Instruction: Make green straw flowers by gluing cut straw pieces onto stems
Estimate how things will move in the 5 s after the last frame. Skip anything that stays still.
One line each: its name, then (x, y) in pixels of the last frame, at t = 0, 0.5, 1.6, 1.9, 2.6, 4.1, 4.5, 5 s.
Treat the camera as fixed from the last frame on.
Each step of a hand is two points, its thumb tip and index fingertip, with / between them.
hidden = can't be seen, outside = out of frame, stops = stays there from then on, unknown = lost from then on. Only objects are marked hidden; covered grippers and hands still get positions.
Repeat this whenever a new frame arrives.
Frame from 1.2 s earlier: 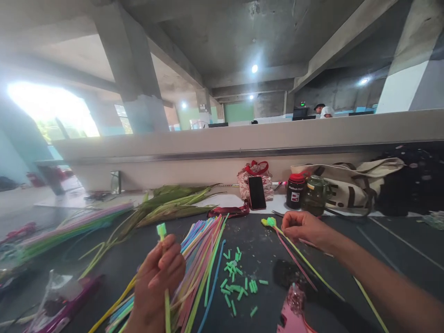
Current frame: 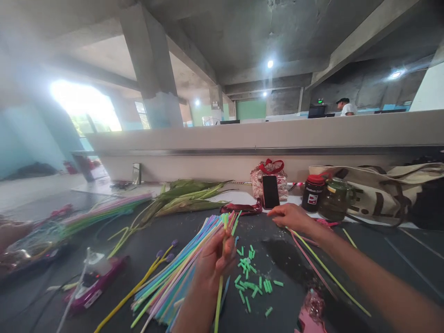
yellow-green straw stem with green flower head: (221, 273) (226, 271) (226, 271) (226, 271) (226, 270) (227, 278) stops
left hand: (224, 231)/(227, 236) (230, 234)/(233, 239) (230, 235)/(234, 240) (230, 235)/(235, 241) (231, 236)/(236, 241) (232, 236)/(237, 241) (235, 236)/(240, 236) (236, 239)/(237, 248)
right hand: (271, 219)/(271, 218) (264, 221)/(263, 220) (270, 220)/(268, 219) (269, 217)/(270, 223) (269, 220)/(270, 219) (272, 221)/(271, 221) (262, 207)/(267, 225) (257, 201)/(254, 219)

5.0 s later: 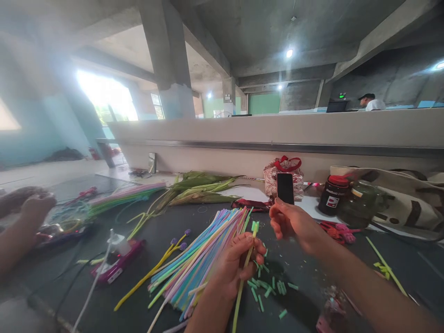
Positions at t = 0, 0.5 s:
right hand: (277, 200)/(273, 218) (278, 239)/(269, 236)

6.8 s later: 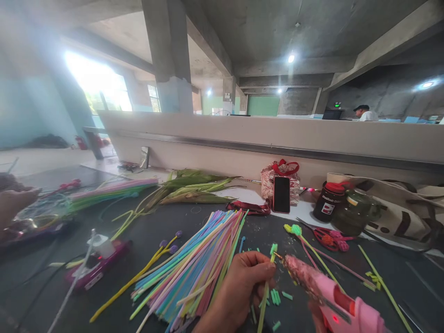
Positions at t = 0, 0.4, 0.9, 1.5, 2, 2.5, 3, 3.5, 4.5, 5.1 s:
yellow-green straw stem with green flower head: (266, 289) (266, 291) (257, 308) (256, 316) (258, 306) (259, 303) (259, 302) (255, 300) (261, 303) (257, 296)
pink hot glue gun: (333, 300) (336, 306) (336, 330) outside stops
left hand: (277, 263)/(270, 272) (274, 260)/(269, 270) (266, 254)/(263, 261) (268, 257)/(266, 263) (269, 259)/(266, 267) (269, 258)/(267, 266) (270, 258)/(266, 266) (266, 254)/(263, 262) (270, 260)/(268, 268) (267, 258)/(262, 264)
right hand: (292, 264)/(272, 266) (287, 277)/(279, 265) unknown

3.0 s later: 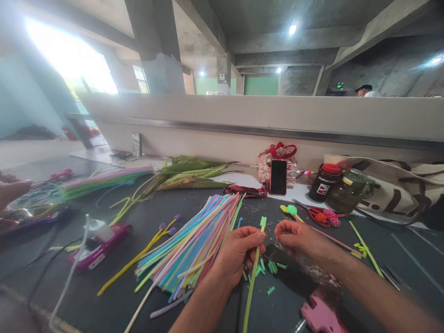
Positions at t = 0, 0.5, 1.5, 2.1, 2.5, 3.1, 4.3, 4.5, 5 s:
yellow-green straw stem with green flower head: (254, 272) (250, 270) (256, 273) (252, 267) (251, 265) (252, 268) (237, 263) stops
left hand: (265, 234)/(261, 241) (261, 231)/(259, 238) (265, 236)/(263, 243) (262, 234)/(257, 240) (255, 238)/(254, 239) (255, 237)/(254, 239) (235, 217)/(238, 220) stops
right hand: (277, 240)/(277, 238) (282, 202)/(275, 209) (277, 227)/(270, 231) (273, 206)/(266, 206) (289, 212)/(284, 214) (263, 237)/(261, 238) (270, 214)/(265, 210) (261, 220)/(260, 220) (254, 237)/(256, 238)

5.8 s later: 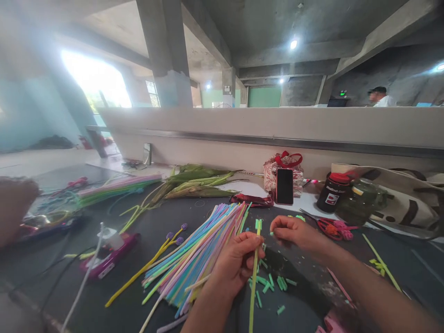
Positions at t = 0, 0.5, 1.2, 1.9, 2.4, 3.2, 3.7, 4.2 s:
yellow-green straw stem with green flower head: (255, 275) (268, 282) (267, 285) (266, 285) (267, 285) (272, 274) (276, 271) (277, 271)
short green straw piece: (271, 232) (289, 246) (284, 249) (283, 250) (283, 249) (284, 248) stops
left hand: (261, 239)/(259, 244) (278, 253)/(278, 256) (282, 254)/(281, 263) (285, 257)/(282, 265) stops
right hand: (272, 230)/(274, 235) (294, 243)/(290, 240) (293, 246)/(288, 238) (293, 245)/(285, 237) (293, 244)/(284, 235) (283, 261)/(278, 245) (282, 255)/(278, 248) (281, 255)/(277, 249)

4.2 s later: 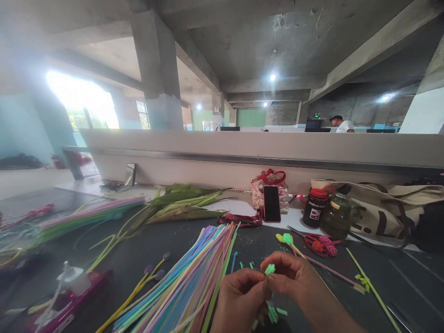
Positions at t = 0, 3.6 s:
short green straw piece: (271, 269) (261, 263)
left hand: (270, 280)/(268, 291) (258, 272)/(260, 283)
right hand: (265, 281)/(263, 274) (278, 272)/(267, 285)

